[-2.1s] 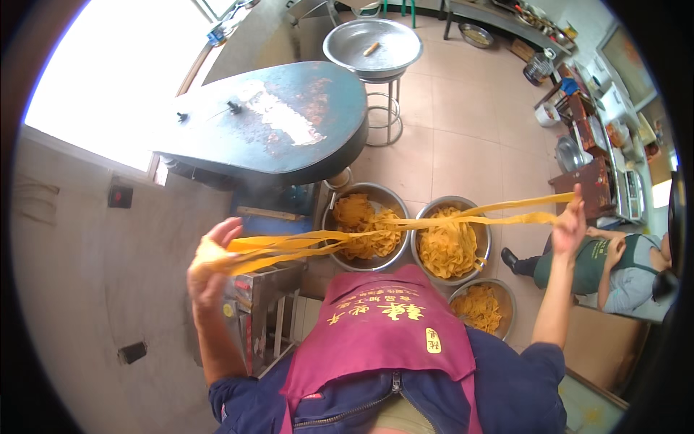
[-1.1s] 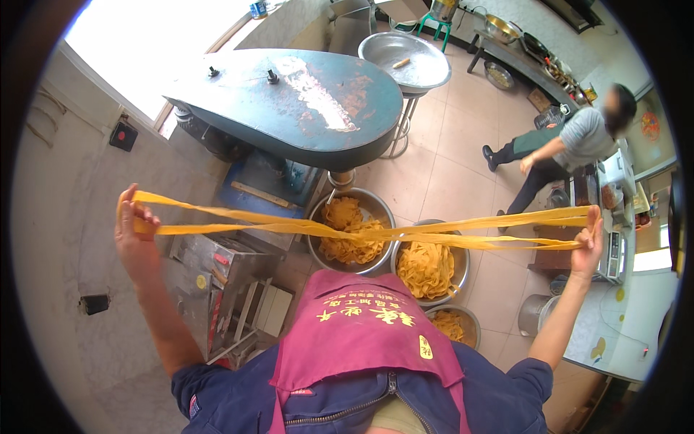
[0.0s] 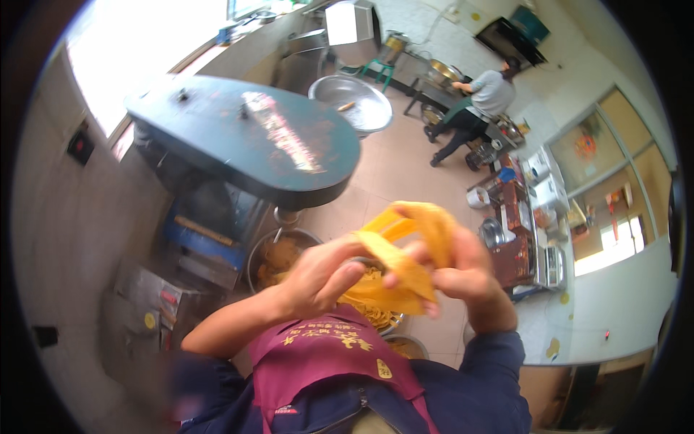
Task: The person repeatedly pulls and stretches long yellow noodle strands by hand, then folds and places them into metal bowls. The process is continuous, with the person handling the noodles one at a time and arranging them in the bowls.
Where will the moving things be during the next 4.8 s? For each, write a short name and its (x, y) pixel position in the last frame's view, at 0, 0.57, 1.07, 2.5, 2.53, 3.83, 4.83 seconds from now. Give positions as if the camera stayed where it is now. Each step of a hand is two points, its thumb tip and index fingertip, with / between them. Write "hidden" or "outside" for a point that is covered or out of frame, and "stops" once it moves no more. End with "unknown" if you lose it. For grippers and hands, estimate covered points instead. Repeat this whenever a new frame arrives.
bunch of long yellow noodle strands: (407, 255) (378, 277) (367, 258) (336, 234) (329, 240) (335, 243) (327, 275)
left hand: (366, 282)/(377, 236) (281, 265)/(292, 259) (275, 271)/(278, 270) (266, 230)/(283, 214) (266, 230)/(284, 213) (343, 255)/(350, 234) (175, 258)/(149, 202)
right hand: (439, 277)/(404, 208) (520, 206)/(516, 135) (548, 181)/(543, 129) (407, 213)/(379, 196) (389, 229)/(361, 219) (354, 267)/(344, 261) (501, 259)/(498, 254)

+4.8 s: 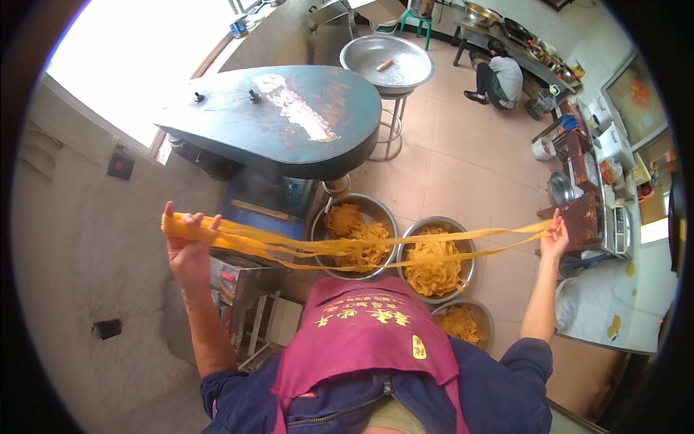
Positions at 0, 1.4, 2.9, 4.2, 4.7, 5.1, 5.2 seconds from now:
bunch of long yellow noodle strands: (358, 245) (381, 222) (362, 237) (502, 233) (388, 212) (321, 231) (321, 236)
left hand: (205, 245)/(176, 201) (360, 248)/(381, 211) (146, 238)/(131, 205) (344, 216)/(354, 212) (300, 233)/(302, 225) (309, 238)/(318, 220) (310, 239)/(319, 219)
right hand: (561, 220)/(557, 214) (405, 233)/(392, 227) (564, 220)/(575, 177) unknown

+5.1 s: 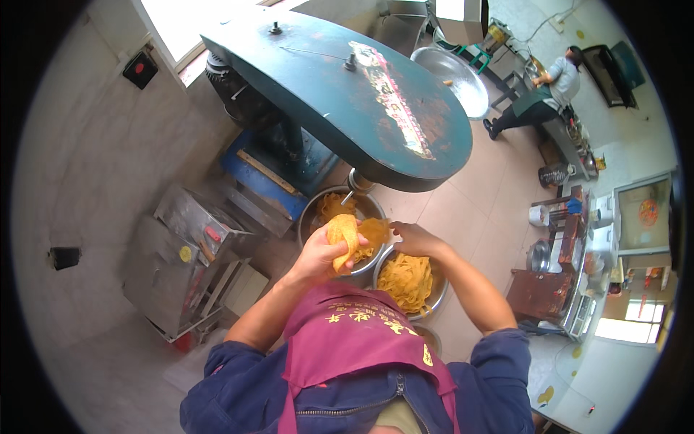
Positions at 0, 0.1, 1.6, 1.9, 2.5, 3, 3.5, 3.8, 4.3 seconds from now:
bunch of long yellow noodle strands: (352, 233) (352, 239) (382, 255) (402, 258) (397, 251) (409, 239) (416, 251) (400, 261) (434, 276)
left hand: (349, 242)/(357, 222) (356, 247)/(363, 224) (222, 210)/(230, 194) (188, 200)/(198, 170) (398, 280)/(419, 216) (413, 269)/(471, 226) (403, 243)/(415, 208) (227, 209)/(237, 214) (109, 213)/(108, 176)
right hand: (390, 240)/(387, 227) (383, 242)/(381, 229) (501, 284)/(498, 281) (537, 285)/(533, 277) (395, 281)/(397, 258) (388, 269)/(392, 257) (441, 286)/(411, 265) (544, 273)/(540, 250) (578, 294)/(586, 261)

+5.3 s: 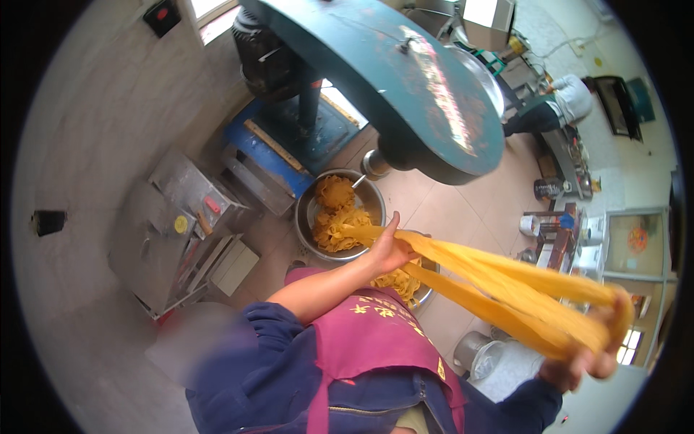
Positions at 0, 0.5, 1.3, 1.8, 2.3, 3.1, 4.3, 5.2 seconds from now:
bunch of long yellow noodle strands: (488, 282) (470, 296) (445, 227) (410, 222) (409, 241) (452, 248) (457, 264) (476, 269)
left hand: (394, 212)/(423, 228) (335, 215)/(339, 212) (382, 232)/(386, 210) (411, 256)/(411, 225) (349, 222)/(338, 224) (370, 217)/(379, 197) (370, 241)/(361, 233) (427, 261)/(459, 232)

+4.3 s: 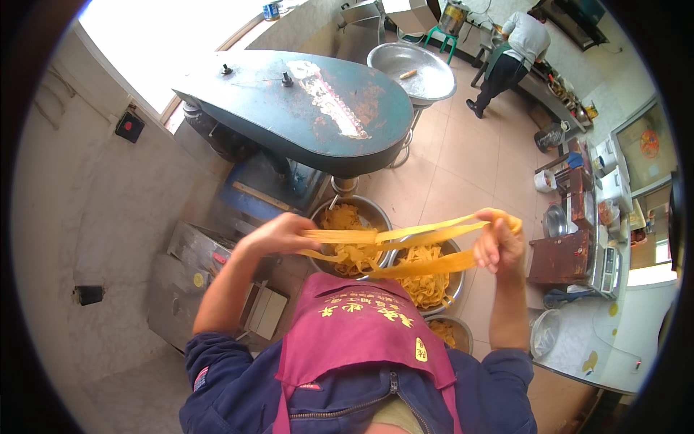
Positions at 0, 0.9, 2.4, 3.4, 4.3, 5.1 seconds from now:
bunch of long yellow noodle strands: (396, 241) (393, 238) (468, 228) (340, 208) (354, 202) (369, 242)
left hand: (318, 247)/(316, 243) (322, 243)/(351, 209) (330, 226)/(336, 224) (341, 246)/(352, 193) (361, 247)/(377, 197) (340, 247)/(337, 237)
right hand: (502, 222)/(476, 217) (457, 254)/(442, 206) unknown

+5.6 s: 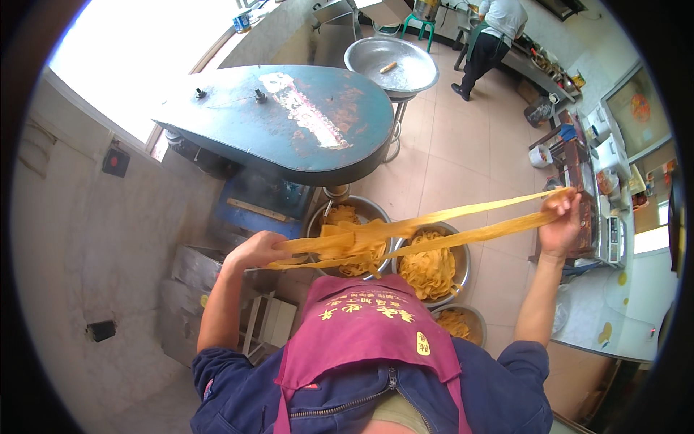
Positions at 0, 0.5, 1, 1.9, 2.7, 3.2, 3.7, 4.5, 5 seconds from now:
bunch of long yellow noodle strands: (390, 233) (392, 229) (369, 228) (370, 250) (354, 252) (384, 252) (387, 261) (336, 232) (353, 229)
left hand: (289, 256)/(288, 251) (272, 238)/(286, 240) (365, 257)/(378, 197) (308, 241)/(311, 245) (223, 244)/(229, 231) (391, 287)/(403, 261) (352, 230)/(374, 233) (313, 231)/(324, 233) (339, 252)/(349, 240)
right hand: (580, 198)/(571, 193) (561, 202)/(539, 177) (377, 256)/(371, 241) (423, 240)/(426, 246) (485, 238)/(474, 240) (402, 251)/(380, 230) (408, 288)/(366, 282) (376, 229)/(358, 217) (381, 209)/(375, 208)

